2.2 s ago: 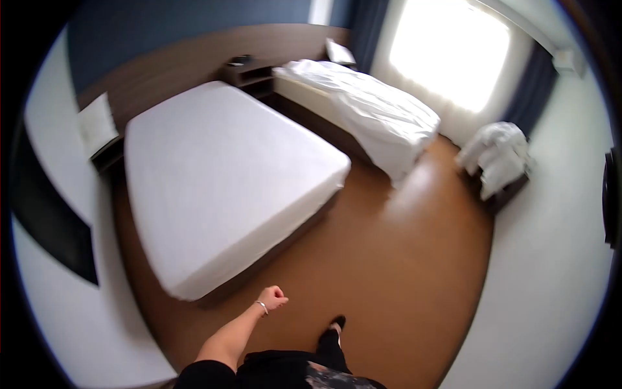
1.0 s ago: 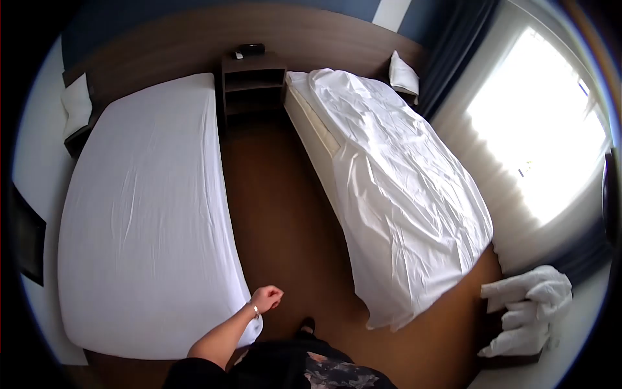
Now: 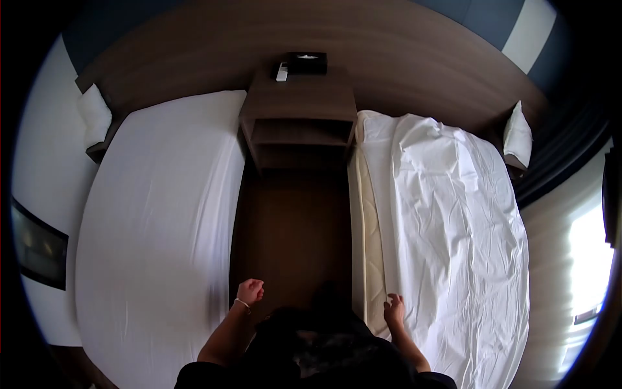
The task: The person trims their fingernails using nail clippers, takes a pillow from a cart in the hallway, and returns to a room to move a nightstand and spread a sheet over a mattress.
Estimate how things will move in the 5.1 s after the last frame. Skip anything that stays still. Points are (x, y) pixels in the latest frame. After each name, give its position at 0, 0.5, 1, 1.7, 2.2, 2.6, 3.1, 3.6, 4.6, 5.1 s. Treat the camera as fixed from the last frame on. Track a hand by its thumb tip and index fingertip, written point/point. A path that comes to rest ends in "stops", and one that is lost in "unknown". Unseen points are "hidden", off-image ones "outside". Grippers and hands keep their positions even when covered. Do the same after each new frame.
white bed sheet: (459, 233) (459, 233) (459, 233) (459, 233) (459, 233) (459, 233) (459, 233) (459, 233) (454, 171) (453, 182)
left hand: (262, 281)/(262, 283) (275, 132)/(274, 140) (273, 113)/(278, 119) (276, 113)/(278, 122) (286, 223)/(282, 222) (293, 239)/(288, 238) (289, 235)/(286, 237) (288, 234)/(285, 236) (410, 170)/(409, 179) (407, 137)/(407, 145)
right hand: (386, 304)/(389, 296) (379, 197)/(392, 182) (367, 202)/(385, 191) (368, 179)/(373, 177) (308, 108)/(310, 95) (303, 147)/(299, 136) (314, 105)/(325, 104) (288, 133)/(285, 126) (413, 183)/(412, 180) (385, 178)/(378, 179)

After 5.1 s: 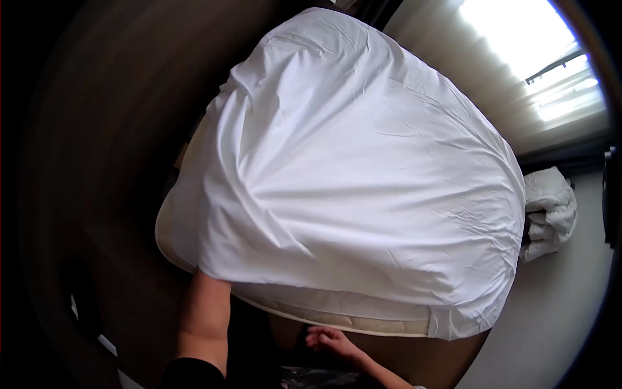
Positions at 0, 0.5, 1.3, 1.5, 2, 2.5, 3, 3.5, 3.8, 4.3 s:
white bed sheet: (364, 185) (345, 180) (334, 192) (324, 199) (319, 216) (296, 242) (286, 243) (276, 237) (275, 250) (281, 278)
cream quilted mattress: (355, 194) (355, 194) (355, 194) (355, 194) (317, 224) (295, 245) (286, 246) (275, 242) hidden hidden
left hand: (238, 211)/(249, 211) (236, 302)/(248, 301) (92, 238)/(86, 229) (113, 249)/(107, 233) (150, 245)/(143, 242) (121, 241)/(116, 237) (138, 238)/(132, 234) (135, 242)/(130, 240) (136, 250)/(131, 248) (136, 268)/(130, 264)
right hand: (321, 335)/(311, 331) (380, 284)/(359, 266) (395, 310)/(384, 291) (357, 350)/(353, 341) (329, 346)/(335, 347) (321, 333)/(329, 333) (316, 336)/(323, 333) (308, 329)/(315, 325) (307, 326)/(313, 320) (309, 320)/(314, 314)

